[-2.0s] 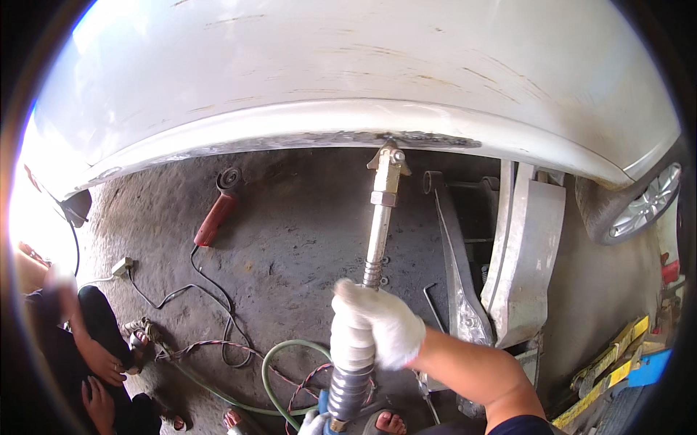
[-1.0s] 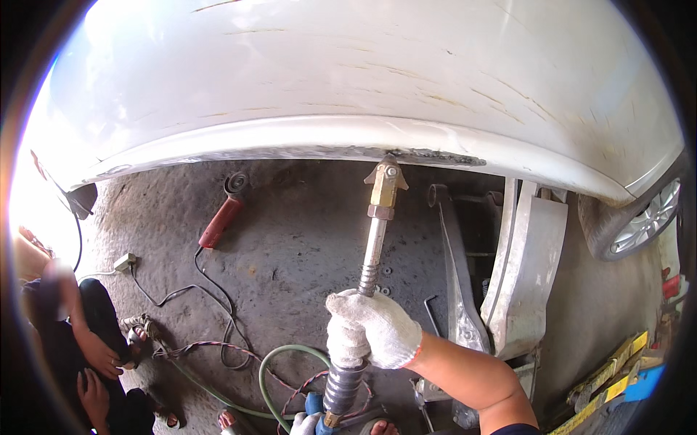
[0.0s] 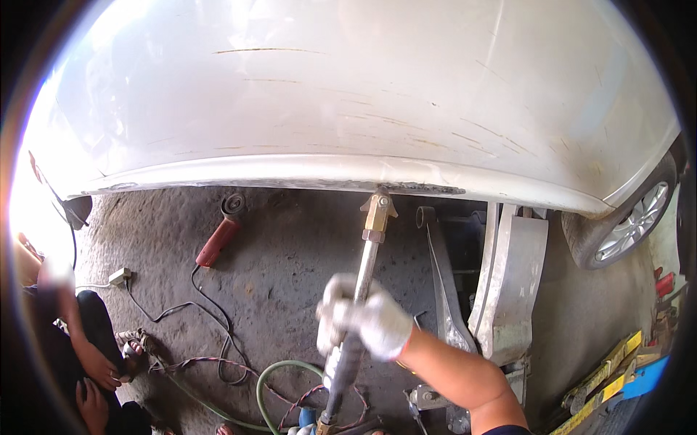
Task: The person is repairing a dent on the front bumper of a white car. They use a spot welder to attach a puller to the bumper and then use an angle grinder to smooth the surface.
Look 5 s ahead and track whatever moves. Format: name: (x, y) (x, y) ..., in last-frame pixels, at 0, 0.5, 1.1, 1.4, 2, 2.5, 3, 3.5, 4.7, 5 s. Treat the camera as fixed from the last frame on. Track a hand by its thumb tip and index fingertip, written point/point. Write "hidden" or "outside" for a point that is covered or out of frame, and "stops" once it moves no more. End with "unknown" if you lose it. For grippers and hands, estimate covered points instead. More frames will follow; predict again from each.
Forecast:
spot welder dent puller with blue grip: (346, 353) (343, 367) (348, 366) (334, 371) (332, 368) (329, 383) (295, 401) outside stops
red angle grinder: (222, 233) (222, 233) (222, 233) (222, 233) (222, 233) (222, 233) (222, 233) (225, 230) (333, 331) (359, 332)
left hand: (307, 424)/(317, 433) (305, 423)/(315, 424) (310, 427)/(316, 428) (296, 426)/(302, 427) (314, 429)/(314, 426) (285, 423)/(257, 420) (224, 298)/(220, 284) (217, 257)/(205, 239) (287, 407)/(289, 346) (302, 407)/(317, 357)
right hand: (325, 310)/(334, 314) (335, 340)/(334, 341) (353, 316)/(373, 336) (326, 315)/(339, 335) (332, 319)/(345, 340) (352, 349)/(353, 354) (352, 369)/(354, 373) (382, 405)/(383, 410) (362, 337)/(332, 289) (402, 332)/(368, 291)

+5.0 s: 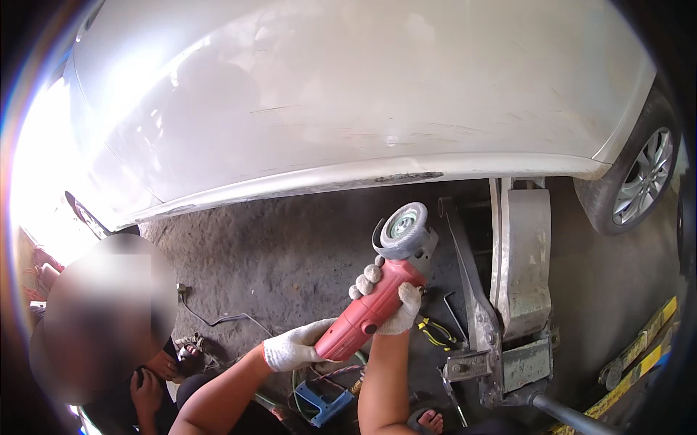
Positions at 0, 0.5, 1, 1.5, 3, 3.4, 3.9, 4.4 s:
red angle grinder: (378, 294) (370, 291) (355, 306) (357, 298) (399, 310) (378, 313) (384, 298) (369, 253)
left hand: (333, 358)/(350, 325) (332, 361)/(346, 348) (322, 376)/(332, 362) (315, 353)/(321, 337) (366, 288)/(355, 263) (334, 385)/(355, 358) (352, 369)/(362, 345) (365, 315)/(342, 287)
right hand: (409, 290)/(381, 260) (393, 286)/(369, 262) (381, 297)/(354, 277) (379, 285)/(362, 266) (415, 297)/(400, 282) (418, 301)/(383, 277) (409, 288)/(384, 267) (350, 254)/(375, 237)

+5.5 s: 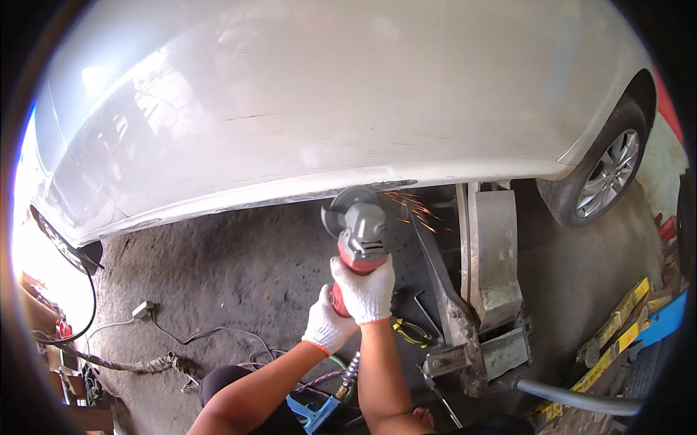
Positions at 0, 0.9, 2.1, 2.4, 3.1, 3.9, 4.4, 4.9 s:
red angle grinder: (358, 252) (361, 253) (347, 252) (342, 248) (309, 255) (323, 255) (327, 253) (332, 255)
left hand: (367, 310)/(336, 286) (376, 318)/(344, 283) (363, 309)/(332, 285) (358, 306)/(330, 282) (314, 304)/(289, 286) (319, 305)/(296, 285) (329, 315)/(302, 282) (337, 316)/(311, 280)
right hand: (337, 259)/(365, 248) (337, 258)/(373, 250) (324, 261)/(354, 248) (318, 259)/(350, 246) (289, 262)/(305, 244) (302, 260)/(315, 247) (299, 258)/(330, 249) (303, 260)/(339, 252)

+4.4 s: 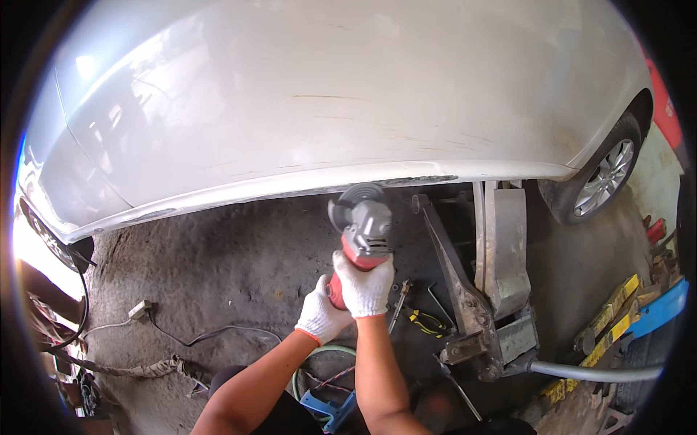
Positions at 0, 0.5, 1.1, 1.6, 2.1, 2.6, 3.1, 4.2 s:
red angle grinder: (360, 246) (364, 247) (386, 252) (343, 243) (322, 250) (332, 248) stops
left hand: (361, 308)/(329, 275) (368, 309)/(336, 274) (381, 310)/(357, 284) (348, 299)/(320, 279) (333, 303)/(305, 288) (333, 301)/(307, 283) (326, 303)/(303, 287) (319, 306)/(298, 287)
right hand: (338, 251)/(366, 242) (340, 253)/(373, 244) (371, 254)/(388, 241) (323, 254)/(340, 238) (308, 261)/(321, 243) (317, 259)/(327, 239) (318, 262)/(320, 240) (312, 261)/(316, 243)

